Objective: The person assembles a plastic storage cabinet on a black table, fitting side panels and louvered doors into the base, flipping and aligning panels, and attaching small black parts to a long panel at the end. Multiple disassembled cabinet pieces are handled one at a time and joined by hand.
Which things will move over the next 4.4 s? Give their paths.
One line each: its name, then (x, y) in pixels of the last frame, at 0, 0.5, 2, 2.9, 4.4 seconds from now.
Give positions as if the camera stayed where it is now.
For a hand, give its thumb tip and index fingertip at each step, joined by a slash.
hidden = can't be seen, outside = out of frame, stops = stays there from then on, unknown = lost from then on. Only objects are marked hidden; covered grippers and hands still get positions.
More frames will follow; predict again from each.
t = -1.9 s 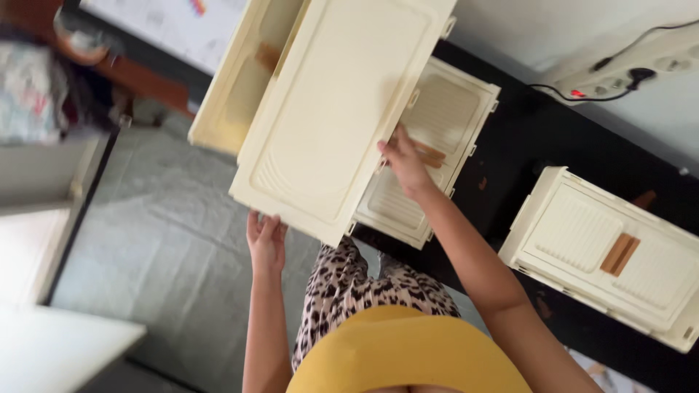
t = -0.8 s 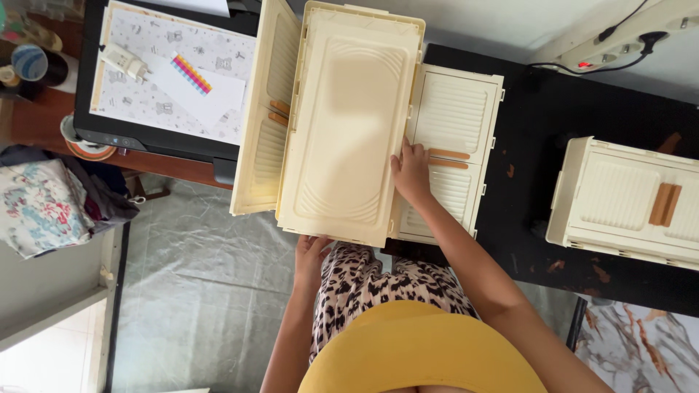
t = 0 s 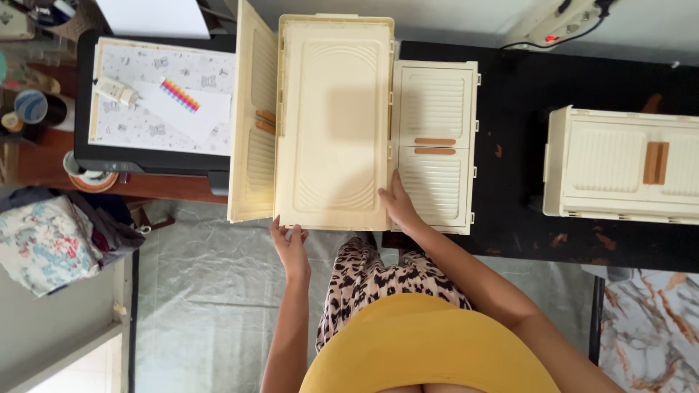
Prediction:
louvered double-door panel with brown handles: (655, 163) (655, 163) (683, 172) (626, 169) (622, 156)
cream slotted cabinet base tray: (647, 167) (647, 167) (661, 170) (608, 171) (607, 160)
left hand: (297, 218)/(277, 206) (291, 221)/(263, 215) (613, 226)/(622, 207) (648, 123)/(628, 117) (620, 121)/(591, 114)
right hand: (372, 179)/(393, 159) (379, 185)/(396, 163) (665, 274)/(653, 258) (648, 213)/(635, 216) (675, 186)/(668, 174)

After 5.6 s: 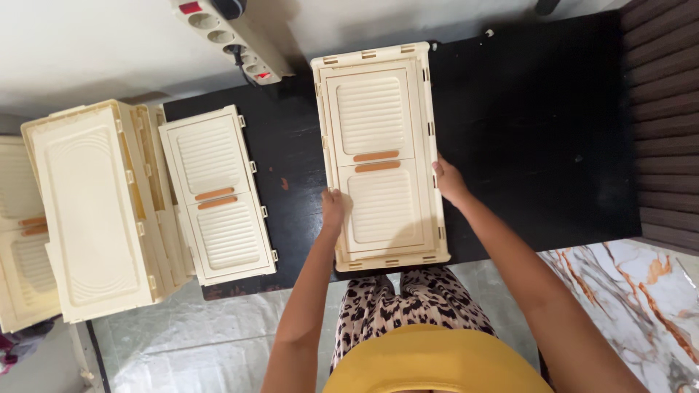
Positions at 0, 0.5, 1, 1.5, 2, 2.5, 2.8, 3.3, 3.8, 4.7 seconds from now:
louvered double-door panel with brown handles: (377, 162) (384, 162) (390, 169) (393, 167) (395, 172) (401, 178) (397, 182) (381, 186) stops
cream slotted cabinet base tray: (380, 159) (388, 157) (390, 164) (394, 163) (396, 168) (402, 173) (400, 177) (385, 178) stops
left hand: (337, 173)/(329, 170) (362, 195)/(353, 199) (385, 204)/(381, 213) (321, 166)/(285, 153) (297, 130)/(293, 121) (297, 175)/(292, 164) (296, 201)/(291, 193) (284, 219)/(277, 213) (287, 227)/(263, 216) (316, 240)/(290, 225)
right hand: (422, 144)/(421, 127) (421, 123)/(416, 109) (418, 117)/(407, 108) (472, 151)/(486, 127) (460, 235)/(490, 212) (487, 215)/(508, 190) (491, 201)/(504, 175) (475, 187)/(483, 157) (469, 165)/(473, 138) (385, 139)/(383, 126)

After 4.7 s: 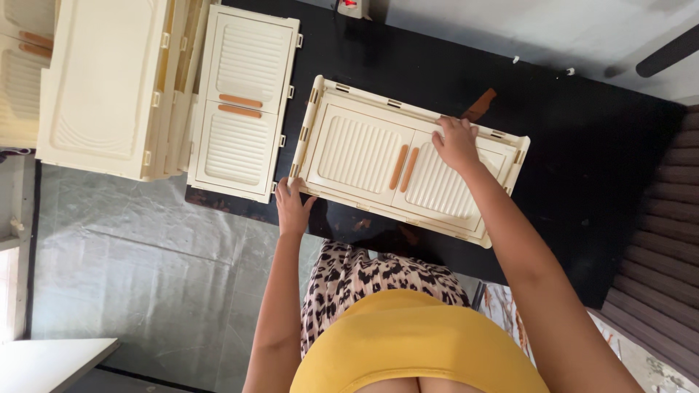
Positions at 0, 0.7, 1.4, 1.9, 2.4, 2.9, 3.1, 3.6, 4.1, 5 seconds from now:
louvered double-door panel with brown handles: (405, 168) (404, 182) (407, 190) (409, 187) (412, 187) (418, 185) (419, 183) (419, 179) (418, 176) (411, 174)
left hand: (318, 192)/(301, 167) (308, 161)/(298, 132) (304, 180)/(300, 152) (303, 190)/(303, 168) (298, 191)/(290, 162) (307, 188)/(295, 164) (308, 187)/(296, 163) (306, 188)/(295, 162) (302, 190)/(290, 170) (306, 182)/(312, 174)
right hand: (428, 126)/(432, 113) (443, 164)/(445, 152) (350, 164)/(338, 130) (288, 162)/(286, 152) (290, 180)/(288, 171) (299, 185)/(301, 172) (301, 179)/(303, 171) (305, 198)/(306, 173) (307, 194)/(305, 177) (296, 179)/(298, 174)

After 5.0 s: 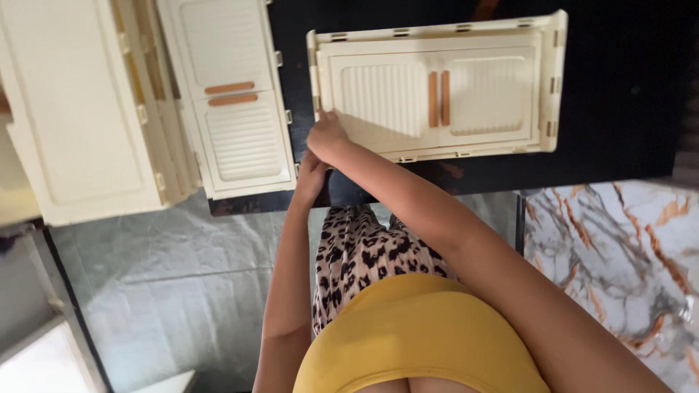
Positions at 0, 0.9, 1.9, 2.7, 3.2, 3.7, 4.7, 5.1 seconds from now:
louvered double-door panel with brown handles: (439, 98) (432, 101) (430, 99) (478, 73) (511, 55) (521, 36) (433, 43) (402, 70)
cream slotted cabinet base tray: (438, 93) (434, 94) (434, 92) (429, 91) (439, 91) (466, 83) (468, 94) (468, 94)
left hand: (333, 145)/(336, 135) (328, 144)/(324, 139) (335, 152)/(327, 149) (351, 134)/(343, 126) (400, 119)/(376, 95) (419, 137)/(407, 126) (320, 180)/(323, 169) (201, 161)/(195, 145)
right hand: (320, 147)/(320, 142) (317, 155)/(321, 153) (487, 168)/(491, 141) (492, 163)/(495, 135) (506, 147)/(504, 134) (528, 129)/(528, 119) (477, 98)/(474, 74) (452, 108)/(447, 75)

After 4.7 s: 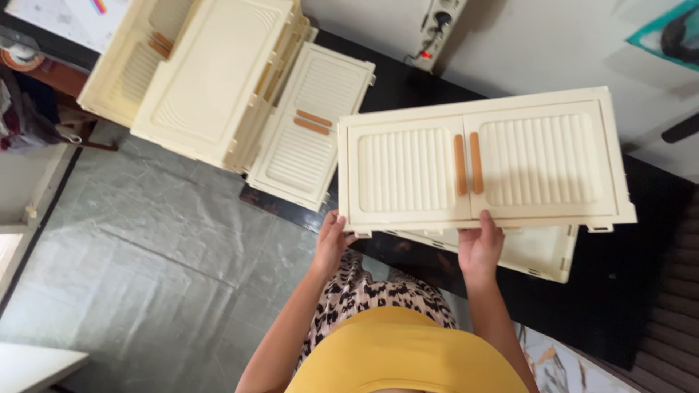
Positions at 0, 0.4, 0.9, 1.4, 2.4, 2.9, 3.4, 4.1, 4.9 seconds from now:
louvered double-door panel with brown handles: (469, 164) (441, 172) (377, 143) (324, 127) (313, 129) (310, 125) (311, 129) (309, 123) (309, 123)
cream slotted cabinet base tray: (470, 231) (470, 231) (470, 231) (470, 231) (470, 231) (470, 231) (470, 231) (470, 231) (470, 207)
left hand: (340, 215)/(347, 209) (269, 152)/(271, 141) (270, 159)/(279, 161) (253, 169)/(265, 176) (246, 160)/(254, 167) (250, 175)/(249, 175) (258, 183)/(247, 184) (340, 207)/(340, 192) (418, 248)/(423, 238)
right hand: (485, 213)/(489, 198) (464, 210)/(470, 187) (411, 152)/(423, 141) (349, 137)/(360, 121) (329, 148)/(333, 141) (325, 141)/(329, 132) (343, 169)/(341, 162) (439, 254)/(440, 248) (539, 262)/(517, 258)

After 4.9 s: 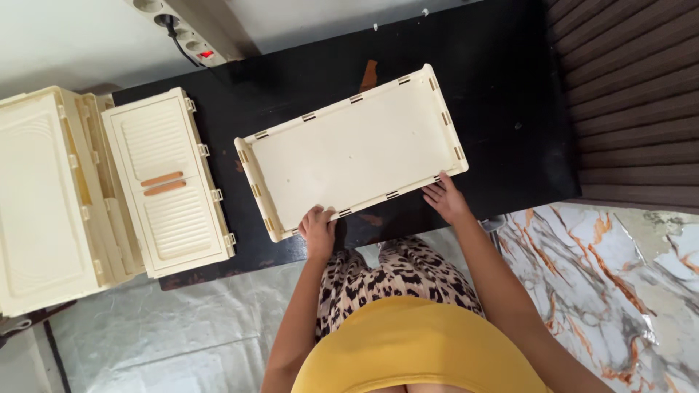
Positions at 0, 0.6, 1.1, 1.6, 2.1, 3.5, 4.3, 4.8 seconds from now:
cream slotted cabinet base tray: (352, 153) (353, 146) (358, 125) (381, 120) (350, 114) (195, 108) (208, 104) (209, 104)
black caster wheel: hidden hidden hidden (494, 165) (422, 177) (301, 193) (307, 217) (322, 184)
left hand: (337, 219)/(335, 208) (333, 219)/(333, 207) (326, 213)/(326, 204) (337, 210)/(337, 201) (322, 209)/(304, 179) (237, 181)/(251, 176) (247, 182)/(260, 176) (252, 183)/(266, 170)
right hand: (438, 159)/(426, 165) (426, 166)/(422, 162) (425, 168)/(425, 160) (416, 172)/(424, 169) (336, 204)/(353, 185) (296, 218)/(281, 180) (305, 221)/(319, 197) (336, 215)/(311, 202)

